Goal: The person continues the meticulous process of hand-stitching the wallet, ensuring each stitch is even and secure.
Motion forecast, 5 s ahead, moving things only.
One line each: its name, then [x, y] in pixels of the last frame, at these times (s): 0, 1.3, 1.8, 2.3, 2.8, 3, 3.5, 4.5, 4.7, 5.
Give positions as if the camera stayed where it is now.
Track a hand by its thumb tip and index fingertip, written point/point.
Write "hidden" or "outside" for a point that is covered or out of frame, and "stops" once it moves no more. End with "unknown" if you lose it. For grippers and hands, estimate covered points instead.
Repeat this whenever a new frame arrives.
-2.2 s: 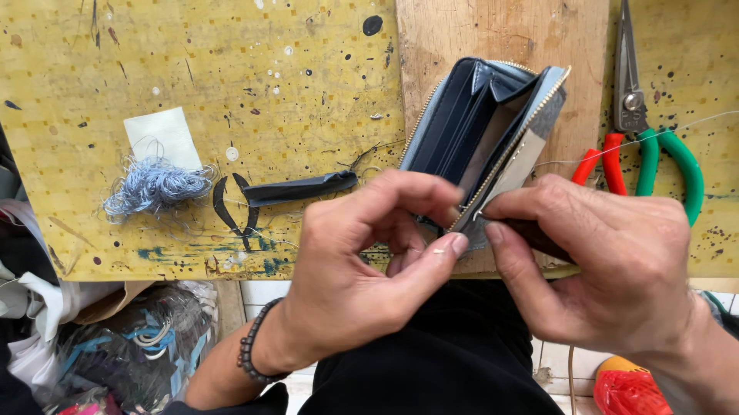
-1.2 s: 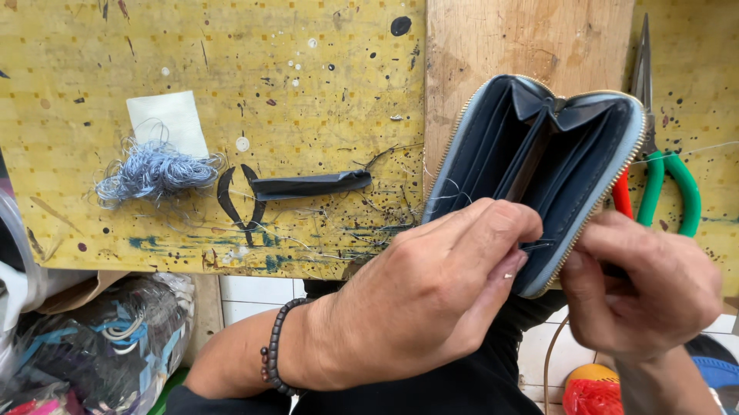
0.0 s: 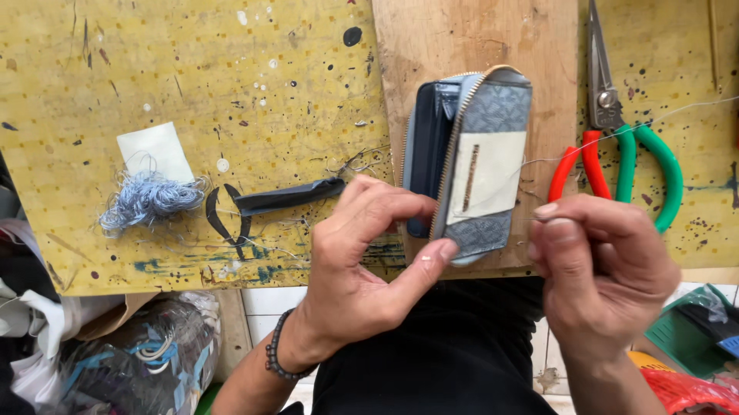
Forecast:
blue and cream zip wallet: [471, 165] [465, 167] [467, 167] [465, 170] [468, 173] [463, 174] [461, 173] [458, 169] stops
strand of pale stitching thread: [612, 134] [631, 129] [625, 130] [593, 151] [602, 148] [622, 172] [618, 167] [611, 171] stops
left hand: [450, 246]/[431, 224] [419, 229]/[413, 219] [424, 234]/[415, 225] [285, 172]/[298, 219] [420, 228]/[421, 222] [422, 231]/[422, 232] [422, 230]/[420, 225] [404, 232]/[398, 212] stops
right hand: [550, 227]/[548, 223] [462, 278]/[466, 280] [478, 283]/[458, 243] outside/[738, 201] [474, 243]/[480, 240] [472, 256]/[476, 254] [465, 257]/[467, 252] [459, 247]/[461, 243] stops

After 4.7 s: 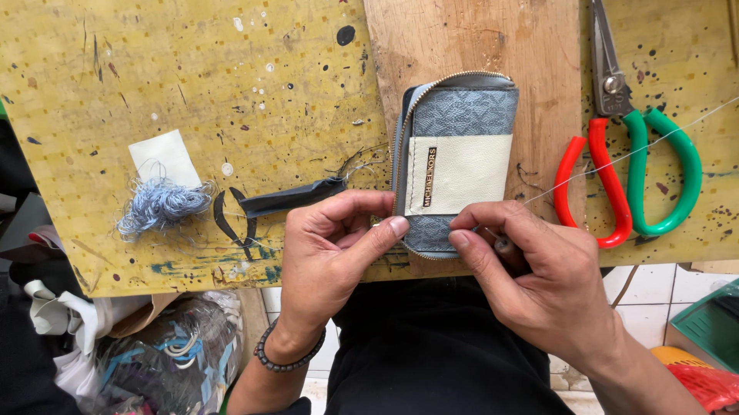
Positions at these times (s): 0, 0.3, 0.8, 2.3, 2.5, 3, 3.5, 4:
blue and cream zip wallet: [457, 164] [456, 163] [448, 169] [442, 169] [439, 169] [439, 166] [449, 163] [437, 186]
wooden-handled stitching awl: [506, 249] [506, 250] [483, 261] [486, 266] [485, 260] [500, 274] [510, 279] [527, 261]
strand of pale stitching thread: [614, 161] [615, 161] [581, 170] stops
left hand: [405, 229]/[399, 212] [405, 229]/[402, 211] [389, 218]/[393, 199] [408, 251]/[401, 223] [411, 251]/[408, 228] [427, 257]/[425, 232] [443, 266]/[448, 232] [424, 285]/[403, 271]
right hand: [459, 244]/[462, 239] [460, 244]/[461, 242] [436, 261]/[433, 245] [452, 268]/[446, 244] [451, 262]/[443, 240] [469, 256]/[454, 244] [484, 250]/[468, 249] [489, 256]/[487, 256]

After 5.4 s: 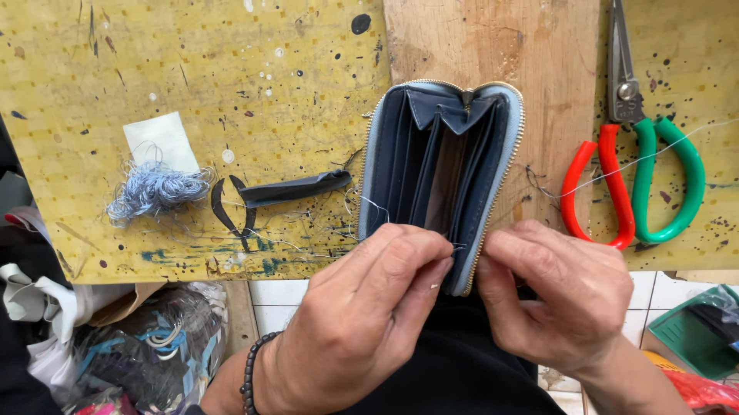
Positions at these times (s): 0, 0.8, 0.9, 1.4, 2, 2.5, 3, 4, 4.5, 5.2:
blue and cream zip wallet: [441, 182] [422, 186] [418, 187] [416, 187] [412, 184] [417, 183] [413, 183] [415, 181] [435, 171] [437, 168]
wooden-handled stitching awl: [525, 286] [537, 263] [536, 263] [510, 286] hidden hidden hidden hidden hidden [536, 246]
strand of pale stitching thread: [612, 172] [613, 174] [609, 173] [600, 177] [599, 175] [609, 190] [521, 172] [560, 175] [591, 160] [589, 161]
left hand: [443, 269]/[447, 260] [419, 286]/[385, 227] [413, 285]/[389, 241] [411, 285]/[397, 259] [408, 284]/[396, 254] [392, 274]/[349, 297] [343, 236]/[355, 229] [393, 253]/[390, 245] [477, 250]/[467, 220] [475, 229]/[481, 225]
right hand: [485, 253]/[487, 257] [493, 255]/[493, 246] [493, 252]/[494, 246] [445, 291]/[461, 262] [451, 274]/[435, 252] [595, 341]/[542, 301] [585, 218]/[608, 186] [430, 265]/[434, 261] [506, 244]/[506, 242] [503, 254]/[512, 233]

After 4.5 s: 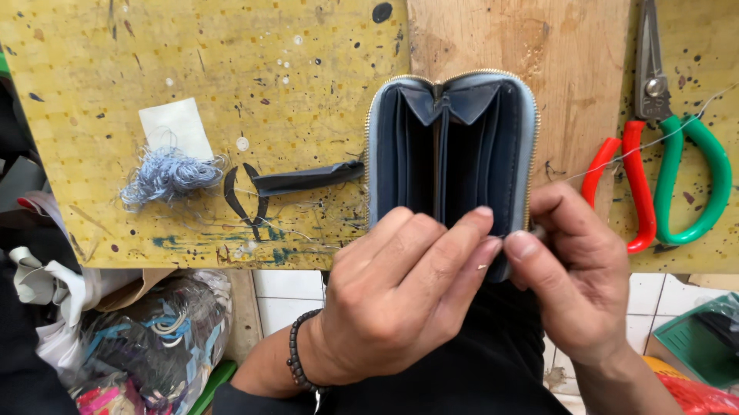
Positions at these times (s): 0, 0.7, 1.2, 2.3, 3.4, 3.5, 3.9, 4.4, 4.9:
blue and cream zip wallet: [453, 167] [454, 164] [444, 171] [459, 166] [469, 99] [467, 99] [468, 117] [408, 91] [442, 138]
wooden-handled stitching awl: hidden [551, 247] [544, 248] [538, 253] [590, 194] [570, 183] [560, 192] [532, 194] [519, 217]
strand of pale stitching thread: [618, 158] [614, 159] [609, 161] [603, 164] [688, 103] [712, 80] [648, 41] [582, 42] [627, 154]
left hand: [494, 247]/[486, 216] [493, 226]/[500, 222] [465, 235]/[467, 229] [485, 239]/[478, 236] [508, 147]/[533, 109] [522, 132]/[533, 116] [448, 93]/[454, 92] [397, 132]/[413, 107] [410, 217]/[410, 194]
right hand: [520, 243]/[520, 241] [516, 253]/[526, 233] [510, 257]/[519, 235] [500, 262]/[520, 247] [530, 201]/[555, 188] [527, 206]/[579, 117] [511, 217]/[550, 144] [495, 208]/[515, 149] [453, 214]/[450, 202]

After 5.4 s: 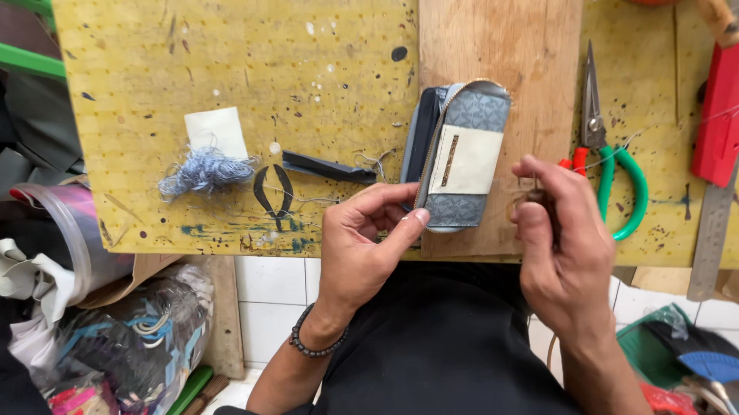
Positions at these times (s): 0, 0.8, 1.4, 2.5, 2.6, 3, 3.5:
blue and cream zip wallet: [457, 156] [454, 150] [464, 146] [456, 168] [454, 167] [442, 165] [444, 169]
wooden-handled stitching awl: [538, 203] [481, 229] [505, 221] [522, 243] [516, 248] [523, 250] [510, 259]
strand of pale stitching thread: [595, 164] [559, 164] [559, 155] [562, 159] [565, 157] [575, 164] [572, 169]
left hand: [426, 219]/[423, 195] [427, 217]/[424, 195] [451, 226]/[459, 198] [446, 238]/[465, 224] [442, 237]/[448, 228] [447, 241]/[431, 210] [427, 239]/[423, 229]
right hand: [533, 209]/[528, 172] [451, 223]/[445, 210] [479, 213]/[479, 219] [486, 231]/[487, 234] [484, 226]/[482, 230] [489, 229]/[485, 222] [468, 257]/[473, 255]

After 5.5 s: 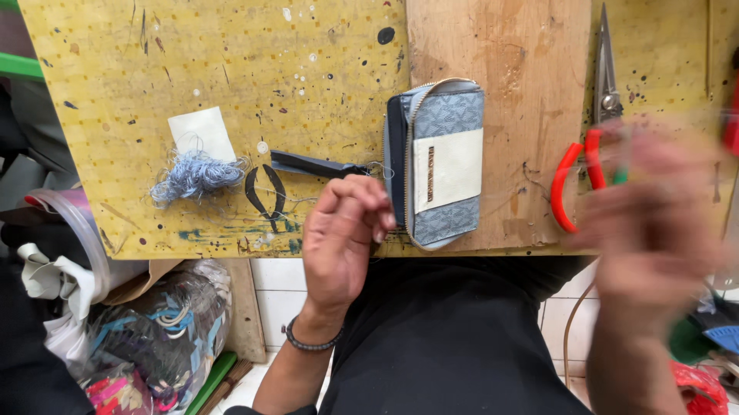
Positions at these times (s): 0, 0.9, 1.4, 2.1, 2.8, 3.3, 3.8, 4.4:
blue and cream zip wallet: [434, 164] [433, 160] [431, 162] [459, 161] [473, 172] [457, 172] [427, 175] [500, 152]
wooden-handled stitching awl: hidden [472, 238] [479, 263] [497, 259] hidden hidden [575, 261] hidden
strand of pale stitching thread: [508, 201] [475, 146] [461, 164] [381, 209] [371, 209] [390, 217] [506, 170] [447, 190]
left hand: [357, 208]/[372, 215] [413, 244]/[412, 227] [420, 243]/[411, 225] [446, 249]/[452, 226] [443, 312]/[451, 308] [453, 256]/[466, 240] [436, 246]/[432, 219] [543, 224]/[535, 160]
right hand: [623, 201]/[645, 160] [441, 231]/[444, 227] [448, 254]/[436, 234] [469, 241]/[467, 246] [513, 237]/[519, 245] [501, 240]/[499, 240] [537, 235]/[537, 234] [570, 208]/[566, 199]

